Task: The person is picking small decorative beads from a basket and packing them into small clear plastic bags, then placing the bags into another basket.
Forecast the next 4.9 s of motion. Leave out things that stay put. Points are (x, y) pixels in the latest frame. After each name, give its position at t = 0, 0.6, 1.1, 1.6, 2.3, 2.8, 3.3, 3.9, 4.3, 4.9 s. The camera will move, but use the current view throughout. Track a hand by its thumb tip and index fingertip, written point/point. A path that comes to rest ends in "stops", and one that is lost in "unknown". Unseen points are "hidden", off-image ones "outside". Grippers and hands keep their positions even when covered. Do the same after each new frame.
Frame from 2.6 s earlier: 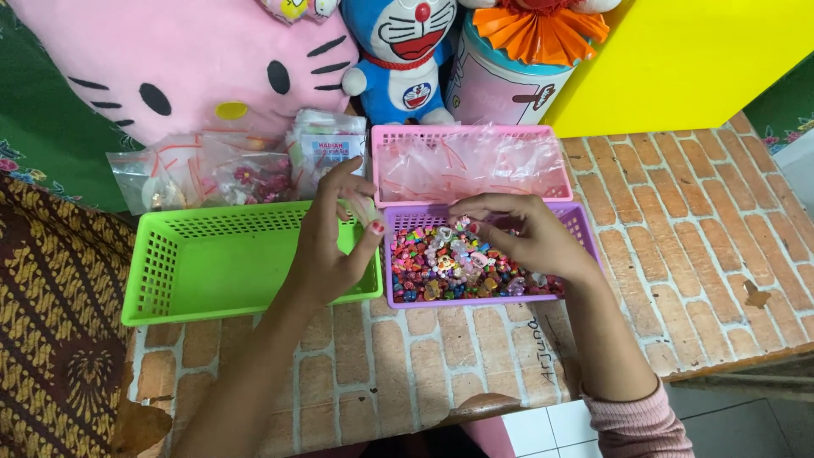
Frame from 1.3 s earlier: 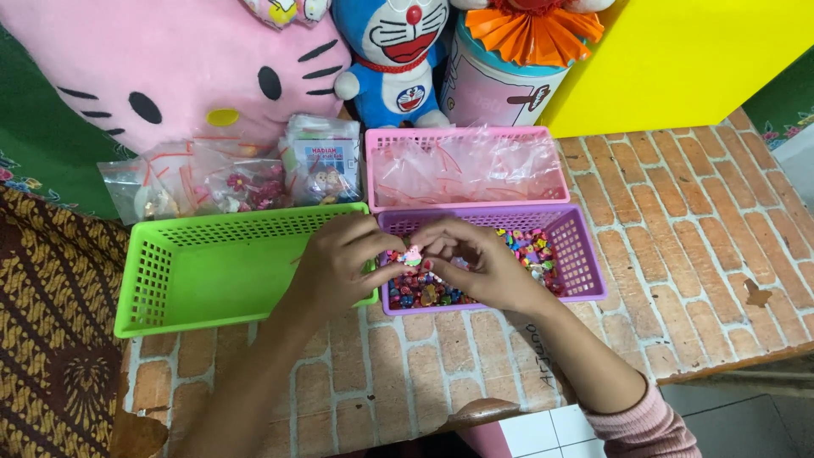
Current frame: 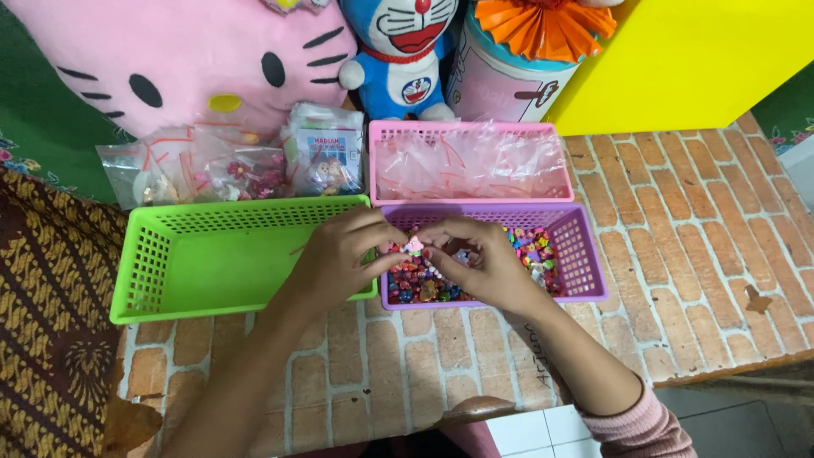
small clear zip bag: hidden hidden hidden (396, 255) (389, 234) (395, 252) (394, 253) (426, 226) (429, 227) (424, 238)
pink and white charm bead: (413, 247) (422, 254) (427, 240) (421, 244) (431, 233) (415, 250) (417, 245) (420, 240) (421, 241) (423, 248)
left hand: (402, 253)/(406, 242) (404, 254)/(407, 247) (377, 255)/(394, 218) (413, 275)/(428, 212) (408, 255)/(407, 182) (418, 277)/(404, 181) (415, 288)/(397, 172) (408, 257)/(416, 233) (403, 249)/(411, 229) (405, 261)/(414, 231)
right hand: (423, 252)/(412, 237) (423, 263)/(419, 247) (426, 245)/(422, 237) (424, 248)/(420, 234) (431, 242)/(425, 225) (420, 252)/(423, 245) (415, 267)/(402, 261) (454, 221)/(451, 223) (454, 218)/(451, 219) (445, 238)/(425, 230)

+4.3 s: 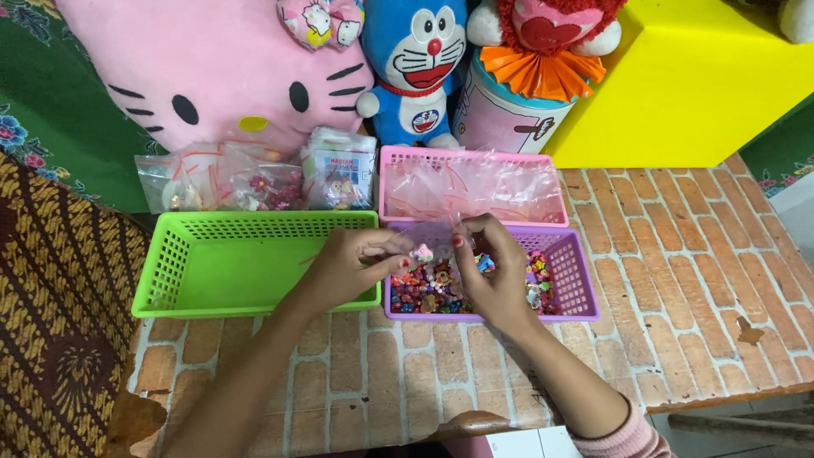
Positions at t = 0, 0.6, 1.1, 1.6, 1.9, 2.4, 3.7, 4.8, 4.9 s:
small clear zip bag: (430, 242) (425, 252) (415, 237) (418, 242) (426, 245) (420, 253) (415, 273) stops
left hand: (405, 261)/(413, 244) (407, 273)/(416, 246) (396, 249)/(407, 239) (405, 257)/(416, 242) (408, 262)/(415, 250) (401, 252)/(407, 245) (404, 268)/(404, 269) (406, 263)/(401, 264) (408, 263)/(398, 265)
right hand: (453, 234)/(451, 235) (444, 252)/(426, 244) (427, 259)/(428, 248) (432, 247)/(435, 258) (439, 243)/(440, 248) (438, 244)/(428, 256) (420, 261)/(412, 267) (420, 259)/(439, 271) (421, 259)/(444, 271)

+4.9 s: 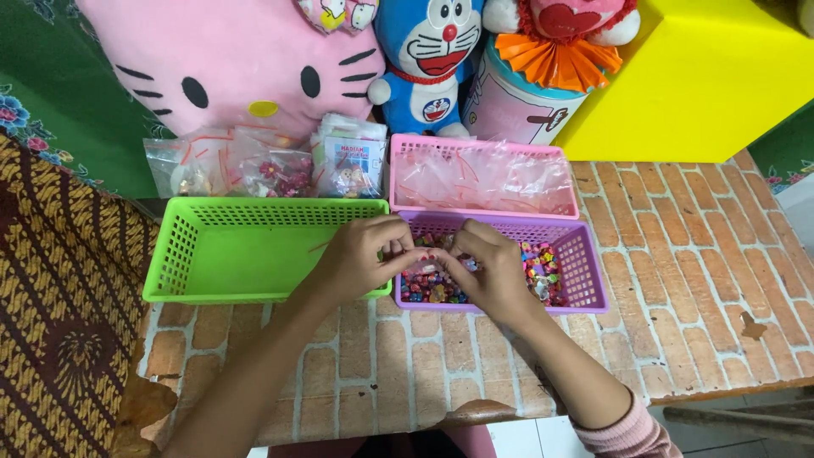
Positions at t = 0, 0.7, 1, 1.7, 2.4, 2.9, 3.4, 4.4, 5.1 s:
small clear zip bag: (426, 260) (335, 193) (361, 238) hidden hidden hidden hidden hidden hidden
small clear zip bag: hidden hidden hidden hidden hidden hidden (500, 194) (471, 228) (435, 246)
left hand: (419, 253)/(409, 255) (316, 186)/(326, 182) (341, 219)/(350, 216) (424, 269)/(428, 241) (424, 272)/(427, 249) (425, 270)/(429, 247) (423, 269)/(430, 239) (399, 237)/(407, 230) (400, 260)/(430, 200)
right hand: (433, 250)/(456, 262) (434, 258)/(440, 263) (434, 257)/(437, 261) (451, 247)/(460, 196) (471, 235)/(496, 205) (497, 207)/(501, 180) (509, 201)/(509, 170) (507, 204)/(506, 199) (457, 250)/(432, 249)

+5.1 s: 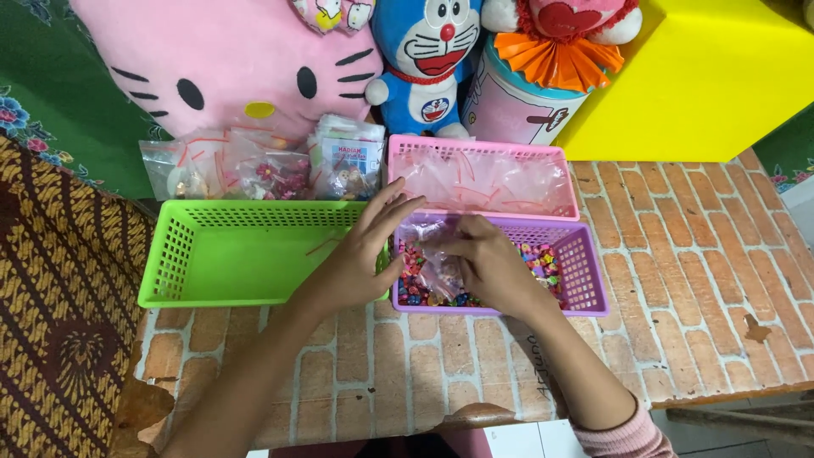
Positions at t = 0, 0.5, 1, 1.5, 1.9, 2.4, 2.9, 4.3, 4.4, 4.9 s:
small clear zip bag: (432, 248) (442, 256) (448, 258) (438, 234) (429, 231) (424, 228) (399, 235) (404, 259) (399, 254) (405, 229)
left hand: (397, 262)/(427, 201) (400, 255)/(424, 214) (405, 256)/(426, 235) (411, 266)/(416, 216) (397, 245)/(408, 238) (387, 225)/(400, 221) (384, 245)/(373, 245) (421, 283)/(418, 265) (415, 265)/(411, 265) (403, 241)/(408, 269)
right hand: (454, 252)/(430, 251) (460, 251)/(430, 214) (469, 239)/(442, 222) (461, 231)/(463, 214) (460, 228)/(459, 227) (466, 230)/(462, 234) (449, 287)/(449, 244) (469, 245)/(452, 203) (468, 242)/(452, 204) (470, 229)/(449, 215)

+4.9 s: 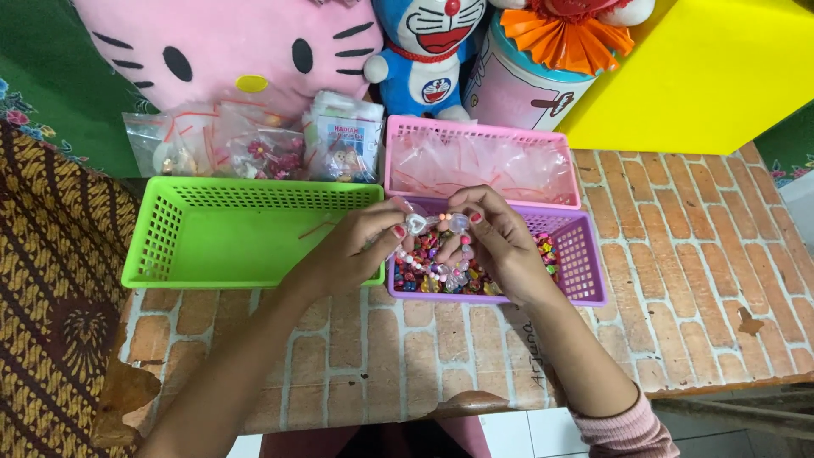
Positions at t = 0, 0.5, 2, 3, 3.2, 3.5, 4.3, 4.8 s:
small clear zip bag: (404, 212) (404, 211) (399, 210) (400, 210) (404, 209) (393, 200) stops
left hand: (402, 225)/(406, 254) (405, 223)/(405, 250) (390, 222)/(421, 220) (384, 209)/(413, 182) (387, 208)/(414, 182) (375, 199)/(399, 173) (370, 198)/(392, 170) (374, 196)/(401, 170)
right hand: (471, 214)/(450, 199) (475, 213)/(454, 207) (500, 235)/(480, 222) (462, 274)/(458, 228) (463, 265)/(445, 241) (470, 264)/(444, 242) (482, 241)/(454, 239) (478, 240)/(446, 233)

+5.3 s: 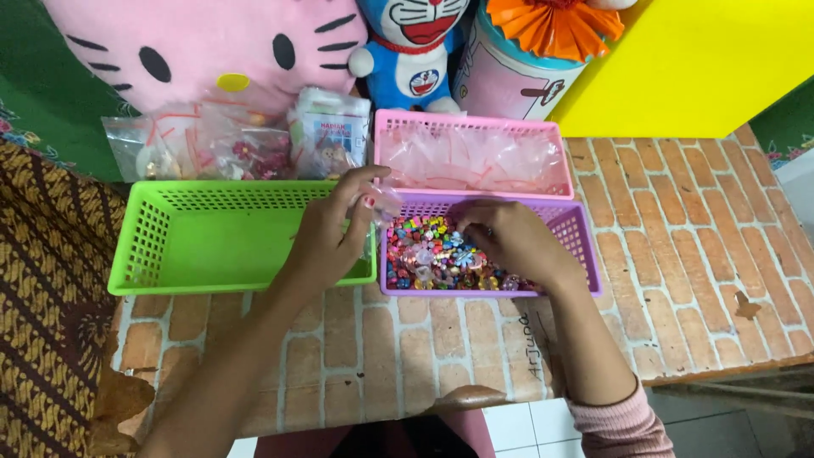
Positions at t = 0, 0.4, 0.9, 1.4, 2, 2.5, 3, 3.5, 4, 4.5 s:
small clear zip bag: (383, 202) (384, 203) (385, 205) (386, 204) (385, 207) (391, 212) (391, 212) (391, 215) (394, 218) (402, 233)
yellow and white flower bead: hidden hidden hidden hidden hidden hidden hidden hidden (516, 252) (509, 189)
left hand: (363, 199)/(387, 169) (363, 202)/(388, 175) (363, 202)/(388, 174) (367, 201)/(393, 171) (368, 206)/(394, 176) (376, 210)/(404, 177) (377, 207)/(406, 183) (372, 213)/(400, 191) (380, 216)/(402, 203) (389, 237)/(411, 182)
right hand: (462, 234)/(453, 235) (461, 239)/(448, 227) (466, 232)/(450, 227) (473, 271)/(453, 256) (458, 239)/(451, 229) (533, 255)/(533, 238) (523, 272)/(499, 241) (521, 246)/(496, 227) (526, 246)/(501, 224) (525, 190)/(523, 175)

